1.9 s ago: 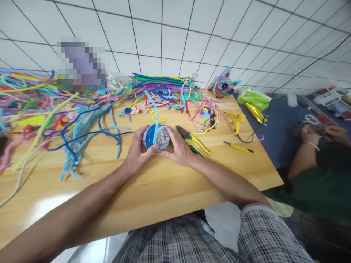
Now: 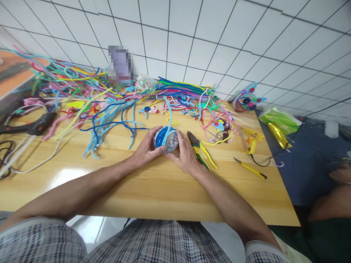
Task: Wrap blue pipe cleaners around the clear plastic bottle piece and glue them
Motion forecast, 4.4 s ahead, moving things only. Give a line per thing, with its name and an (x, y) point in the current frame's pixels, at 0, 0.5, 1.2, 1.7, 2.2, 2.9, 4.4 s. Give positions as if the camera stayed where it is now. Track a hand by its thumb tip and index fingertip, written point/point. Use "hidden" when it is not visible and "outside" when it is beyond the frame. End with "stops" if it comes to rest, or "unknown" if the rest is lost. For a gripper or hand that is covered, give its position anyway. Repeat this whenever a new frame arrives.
left hand: (166, 148)/(162, 127) (165, 147)/(162, 127) (166, 146)/(162, 126) (168, 148)/(164, 127) (171, 152)/(169, 130) stops
right hand: (165, 154)/(176, 129) (165, 154)/(176, 128) (165, 152)/(175, 127) (167, 152)/(179, 128) (166, 159)/(171, 138) (173, 152)/(174, 133) (173, 151)/(173, 133)

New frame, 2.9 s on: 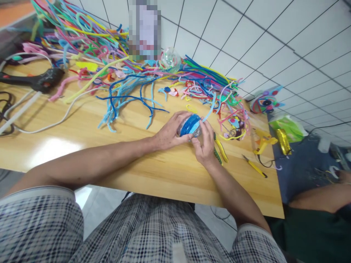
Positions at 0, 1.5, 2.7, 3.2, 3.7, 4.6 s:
left hand: (192, 139)/(194, 115) (190, 138)/(194, 115) (189, 132)/(189, 110) (189, 133)/(192, 112) (189, 129)/(189, 111) (186, 125)/(184, 108)
right hand: (193, 139)/(200, 121) (191, 139)/(197, 120) (192, 138)/(200, 120) (189, 139)/(198, 121) (190, 138)/(202, 119) (184, 139)/(201, 117)

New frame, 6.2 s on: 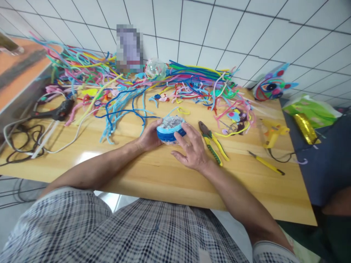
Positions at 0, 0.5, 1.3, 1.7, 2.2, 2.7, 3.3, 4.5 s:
clear plastic piece wrapped with blue pipe cleaners: (171, 129) (169, 129) (159, 115) (164, 124) (169, 133) (156, 130) stops
short yellow pipe cleaner: (184, 112) (184, 112) (184, 112) (192, 108) (206, 103) (179, 120) (175, 117) (172, 122)
left hand: (162, 119)/(176, 123) (159, 114)/(173, 118) (157, 109)/(166, 111) unknown
right hand: (172, 153)/(173, 134) (177, 149)/(185, 126) (181, 142)/(179, 128) (196, 124)/(192, 120) (206, 105)/(206, 109) (183, 120)/(187, 122) (170, 124)/(168, 124) (172, 124)/(173, 127)

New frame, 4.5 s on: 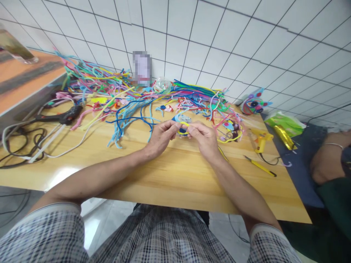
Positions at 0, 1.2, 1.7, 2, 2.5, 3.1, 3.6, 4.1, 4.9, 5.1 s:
right hand: (187, 126)/(184, 130) (188, 124)/(191, 126) (188, 126)/(187, 123) (188, 124)/(190, 127) (191, 122)/(191, 126) (185, 126)/(187, 129) (189, 124)/(190, 124) (191, 124)/(192, 128) (188, 128)/(190, 132) (188, 129)/(190, 132)

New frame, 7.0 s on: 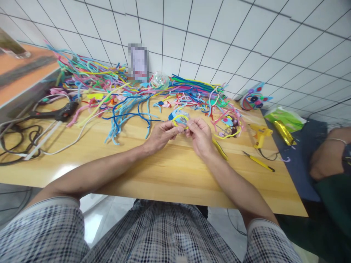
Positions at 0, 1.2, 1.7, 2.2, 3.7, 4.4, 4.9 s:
clear plastic piece wrapped with blue pipe cleaners: (179, 121) (179, 121) (179, 121) (179, 121) (184, 124) (179, 132) (178, 130)
short yellow pipe cleaner: (180, 120) (182, 122) (185, 120) (157, 105) hidden (161, 114) (161, 114)
left hand: (185, 128)/(181, 131) (183, 130)/(184, 120) (180, 121)/(181, 117) (156, 100)/(155, 102) (181, 136)/(173, 110) (174, 136)/(175, 122) (180, 142)/(175, 119)
right hand: (186, 119)/(189, 125) (189, 119)/(191, 123) (192, 116)/(194, 120) (193, 139)/(194, 139) (182, 153)/(181, 155) (186, 150)/(189, 136) (184, 152)/(190, 132)

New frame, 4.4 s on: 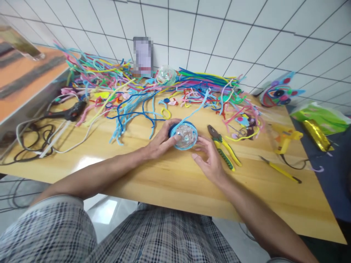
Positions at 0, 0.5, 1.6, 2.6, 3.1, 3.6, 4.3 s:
clear plastic piece wrapped with blue pipe cleaners: (183, 135) (183, 133) (183, 130) (183, 129) hidden hidden (184, 128)
left hand: (179, 138)/(180, 122) (185, 144)/(180, 119) (185, 140)/(177, 117) (185, 139)/(177, 116) unknown
right hand: (192, 154)/(196, 138) (191, 155)/(197, 133) (191, 156)/(191, 142) (242, 134)/(238, 132) (238, 135)/(237, 136) (244, 132)/(240, 132) (260, 128)/(257, 130)

